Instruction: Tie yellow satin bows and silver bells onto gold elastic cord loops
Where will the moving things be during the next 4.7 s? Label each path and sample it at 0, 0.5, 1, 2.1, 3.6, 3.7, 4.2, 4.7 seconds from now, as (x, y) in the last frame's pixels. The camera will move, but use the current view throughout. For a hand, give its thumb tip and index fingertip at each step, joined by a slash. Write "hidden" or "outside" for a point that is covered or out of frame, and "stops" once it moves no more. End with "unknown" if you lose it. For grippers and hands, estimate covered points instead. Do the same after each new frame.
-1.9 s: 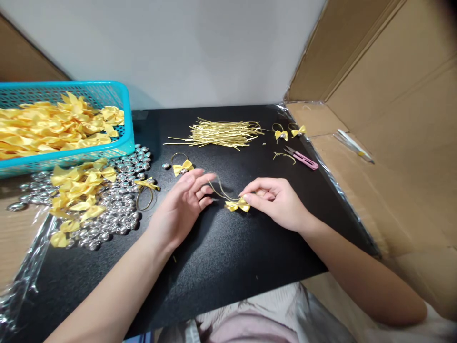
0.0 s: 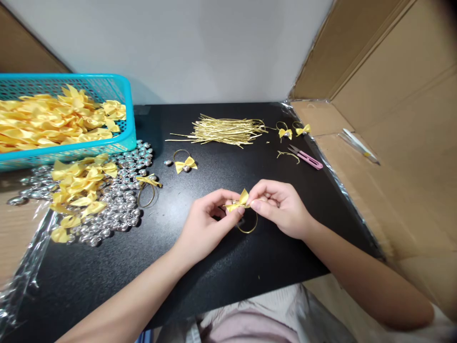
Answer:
yellow satin bow with bell and gold cord loop: (239, 202) (237, 200) (242, 206) (251, 225) (250, 204) (243, 197) (237, 202) (231, 203)
left hand: (247, 211)/(244, 204) (245, 204)/(243, 202) (250, 209)/(250, 206) (249, 213)/(251, 207) (253, 218)/(241, 226) (252, 216)/(237, 225) (223, 201)/(207, 225) (213, 196)/(193, 220)
right hand: (247, 204)/(249, 208) (248, 213)/(241, 199) (271, 185)/(270, 184) (270, 197)/(266, 193) (269, 188)/(268, 187) (270, 187)/(268, 186) (273, 185)/(271, 183) (276, 191)/(273, 187)

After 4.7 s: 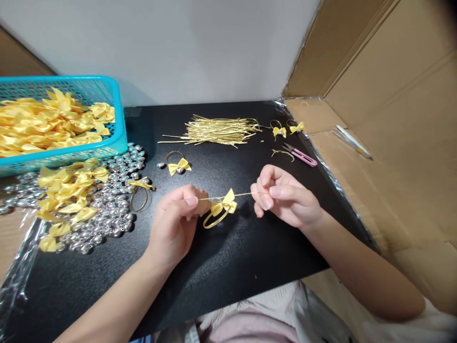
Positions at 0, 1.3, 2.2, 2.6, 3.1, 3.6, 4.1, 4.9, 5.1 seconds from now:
yellow satin bow with bell and gold cord loop: (224, 204) (232, 199) (227, 201) (240, 202) (255, 204) (241, 198) (260, 132) (232, 90) (251, 88)
left hand: (206, 198)/(186, 223) (233, 206)/(197, 212) (219, 200)/(207, 200) (219, 200)/(215, 197) (214, 193)/(209, 193) (198, 181)/(193, 171) (200, 76)/(198, 59) unknown
right hand: (269, 191)/(266, 187) (278, 207)/(270, 201) (272, 169)/(276, 161) (274, 165)/(271, 157) (270, 165)/(264, 159) (274, 163)/(267, 158) unknown

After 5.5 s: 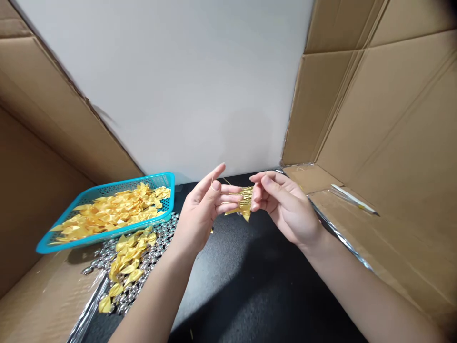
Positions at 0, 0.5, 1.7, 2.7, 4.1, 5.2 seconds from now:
yellow satin bow with bell and gold cord loop: (243, 212) (252, 219) (255, 227) (249, 213) (247, 215) (234, 224)
left hand: (223, 179)/(222, 165) (223, 177)/(241, 175) (258, 214)/(230, 165) (246, 209)/(225, 165) (242, 209)/(231, 167) (237, 210)/(233, 173)
right hand: (263, 177)/(254, 182) (269, 170)/(261, 175) (263, 171)/(256, 176) (246, 205)/(240, 208) (246, 205)/(247, 211) (242, 206)/(245, 211)

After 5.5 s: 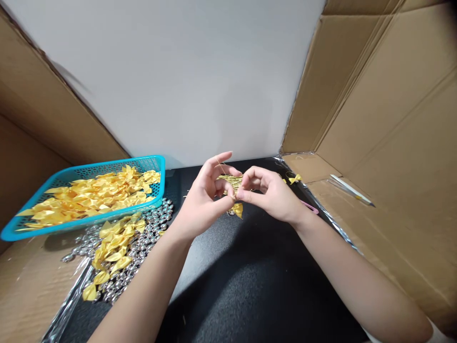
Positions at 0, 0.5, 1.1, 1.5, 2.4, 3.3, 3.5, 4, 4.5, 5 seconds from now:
yellow satin bow with bell and gold cord loop: (236, 209) (237, 210) (240, 209) (232, 215) (229, 210) (228, 215) (229, 215) (225, 216) (221, 216) (220, 213)
left hand: (241, 198)/(234, 156) (232, 203)/(234, 159) (230, 202)/(237, 162) (235, 202)/(240, 166) (234, 199)/(238, 167) (237, 201)/(244, 167) (238, 201)/(244, 169) (233, 202)/(242, 167) (233, 203)/(240, 165) (234, 197)/(239, 164)
right hand: (234, 197)/(245, 190) (239, 201)/(242, 197) (244, 190)/(259, 197) (240, 193)/(259, 203) (245, 192)/(260, 201) (254, 181)/(268, 199) (255, 180)/(269, 198) (248, 188)/(265, 192) (247, 183)/(249, 177) (259, 173)/(256, 175)

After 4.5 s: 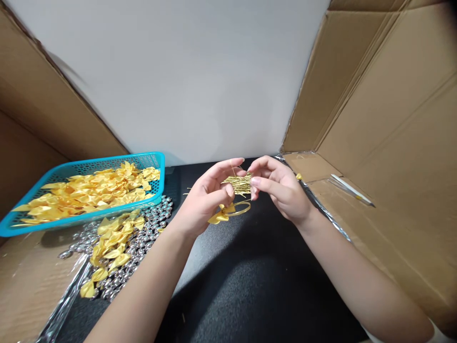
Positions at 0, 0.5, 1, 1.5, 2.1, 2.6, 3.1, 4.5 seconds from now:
yellow satin bow with bell and gold cord loop: (222, 213) (221, 210) (221, 217) (222, 217) (220, 224) (218, 227) (210, 228) (240, 237)
left hand: (234, 200)/(242, 163) (236, 195)/(241, 161) (240, 200)/(246, 165) (237, 200)/(246, 166) (247, 184)/(249, 179) (255, 194)/(252, 177) (250, 205)/(253, 194) (255, 203)/(247, 205)
right hand: (249, 180)/(251, 175) (261, 171)/(258, 173) (237, 193)/(236, 192) (253, 181)/(254, 186) (252, 180)/(254, 187) (251, 182)/(249, 188) (249, 192)/(247, 198) (245, 189)/(241, 193)

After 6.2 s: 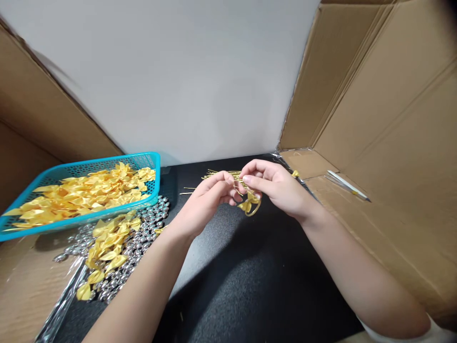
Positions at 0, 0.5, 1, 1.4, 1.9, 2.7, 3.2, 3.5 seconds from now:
yellow satin bow with bell and gold cord loop: (248, 202) (245, 207) (245, 204) (246, 209) (246, 210) (243, 221) (237, 219) (230, 208)
left hand: (236, 182)/(235, 189) (228, 178)/(224, 185) (231, 175)/(227, 186) (225, 169)/(223, 175) (219, 176)/(214, 183) (237, 218)/(229, 227) (239, 203)/(226, 214) (234, 195)/(223, 208)
right hand: (240, 178)/(242, 180) (238, 185)/(239, 183) (251, 188)/(245, 187) (242, 192)/(240, 194) (239, 203)/(237, 204) (239, 220)/(237, 208) (237, 212)/(237, 203) (241, 210)/(237, 204)

